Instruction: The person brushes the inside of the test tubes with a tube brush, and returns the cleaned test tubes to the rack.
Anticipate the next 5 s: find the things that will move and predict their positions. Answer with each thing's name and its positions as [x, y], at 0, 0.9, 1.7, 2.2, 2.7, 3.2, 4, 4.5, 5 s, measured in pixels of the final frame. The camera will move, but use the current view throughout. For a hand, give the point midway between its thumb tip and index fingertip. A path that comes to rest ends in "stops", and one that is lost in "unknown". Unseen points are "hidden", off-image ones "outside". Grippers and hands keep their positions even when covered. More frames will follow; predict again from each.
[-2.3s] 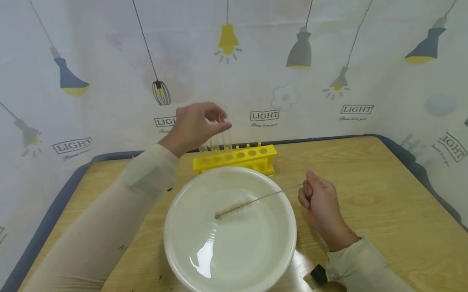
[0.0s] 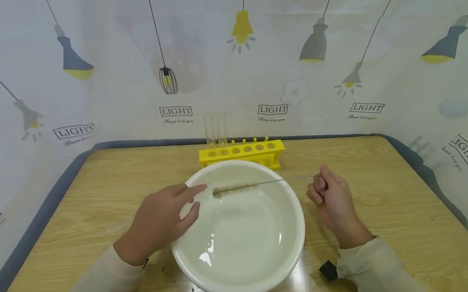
wire tube brush with tan bristles: [268, 182] [264, 185] [254, 196] [246, 204] [230, 219] [220, 226] [221, 228] [228, 220] [233, 220]
clear glass test tube: hidden hidden [167, 222] [164, 222] [171, 226] [172, 229] [182, 228] [191, 225] [194, 228]
left hand: [204, 193] [206, 196] [213, 204] [214, 207] [222, 214] [225, 218] [230, 223] [222, 220] [227, 220]
right hand: [320, 175] [318, 176] [309, 182] [300, 192] [284, 212] [275, 223] [274, 227] [286, 217] [290, 212]

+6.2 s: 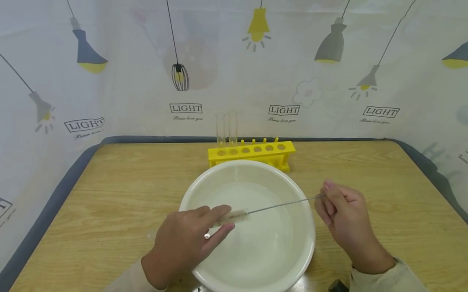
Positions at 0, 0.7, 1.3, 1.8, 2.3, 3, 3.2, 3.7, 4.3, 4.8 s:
wire tube brush with tan bristles: [267, 208] [263, 203] [264, 202] [264, 206] [262, 211] [239, 226] [232, 231] [226, 235] [225, 238] [231, 235]
clear glass test tube: [196, 225] [186, 216] [186, 216] [184, 217] [182, 221] [187, 230] [189, 231] [191, 235] [195, 237] [200, 237]
left hand: [232, 216] [216, 210] [215, 210] [218, 211] [219, 215] [227, 226] [229, 229] [232, 233] [234, 236] [237, 235]
right hand: [328, 196] [325, 196] [326, 194] [327, 195] [323, 199] [298, 219] [290, 229] [287, 236] [284, 238] [294, 235]

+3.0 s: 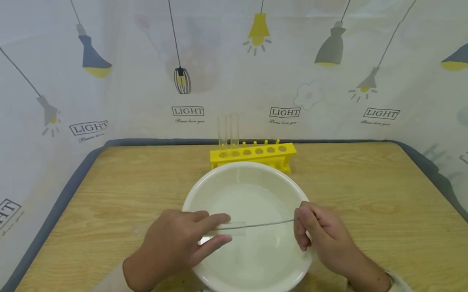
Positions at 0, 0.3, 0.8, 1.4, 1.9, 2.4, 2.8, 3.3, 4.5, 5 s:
wire tube brush with tan bristles: [241, 227] [234, 232] [228, 236] [227, 238] [233, 236] [237, 233] [252, 221] [262, 216] stops
clear glass test tube: [190, 230] [192, 232] [194, 236] [198, 237] [203, 237] [201, 235] [192, 227] [189, 226] stops
left hand: [229, 227] [231, 230] [234, 234] [236, 237] [239, 235] [234, 231] [226, 222] stops
right hand: [299, 219] [291, 229] [288, 236] [286, 239] [295, 235] [300, 230] [314, 217] [325, 208] [320, 200] [316, 201]

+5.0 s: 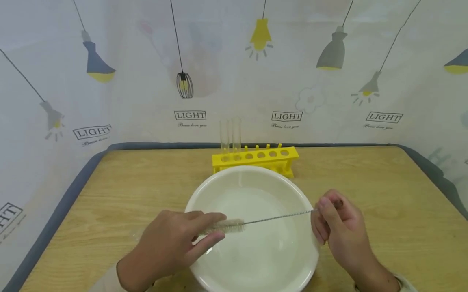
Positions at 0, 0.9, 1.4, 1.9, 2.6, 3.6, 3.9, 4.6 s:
wire tube brush with tan bristles: [265, 219] [265, 220] [264, 222] [264, 222] [264, 223] [249, 233] [241, 235] [231, 242]
clear glass test tube: [189, 230] [189, 232] [187, 233] [188, 234] [188, 234] [194, 239] [193, 239] [199, 244]
left hand: [224, 225] [226, 228] [226, 228] [226, 228] [226, 229] [232, 236] [233, 237] [238, 242]
right hand: [319, 205] [319, 206] [318, 207] [318, 207] [317, 207] [300, 221] [294, 224] [285, 236]

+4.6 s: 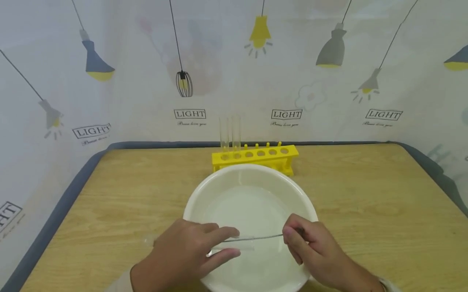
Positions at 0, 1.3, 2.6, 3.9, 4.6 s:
wire tube brush with tan bristles: [231, 240] [231, 238] [267, 216] [275, 204] [287, 201]
clear glass test tube: [199, 242] [204, 241] [188, 225] [178, 216] [173, 204]
left hand: [238, 240] [239, 238] [223, 221] [211, 211] [190, 193]
right hand: [285, 234] [293, 239] [334, 209] [344, 198] [344, 196]

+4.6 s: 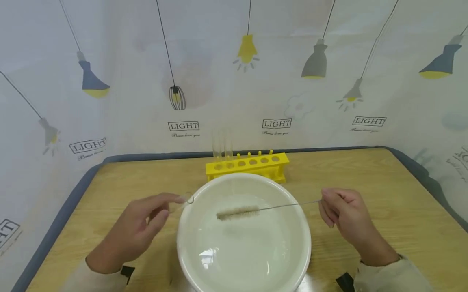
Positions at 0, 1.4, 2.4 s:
wire tube brush with tan bristles: [278, 207] [264, 221] [262, 221]
clear glass test tube: [167, 213] [233, 130] [240, 146]
left hand: [184, 202] [246, 124] [243, 143]
right hand: [331, 200] [295, 205] [293, 206]

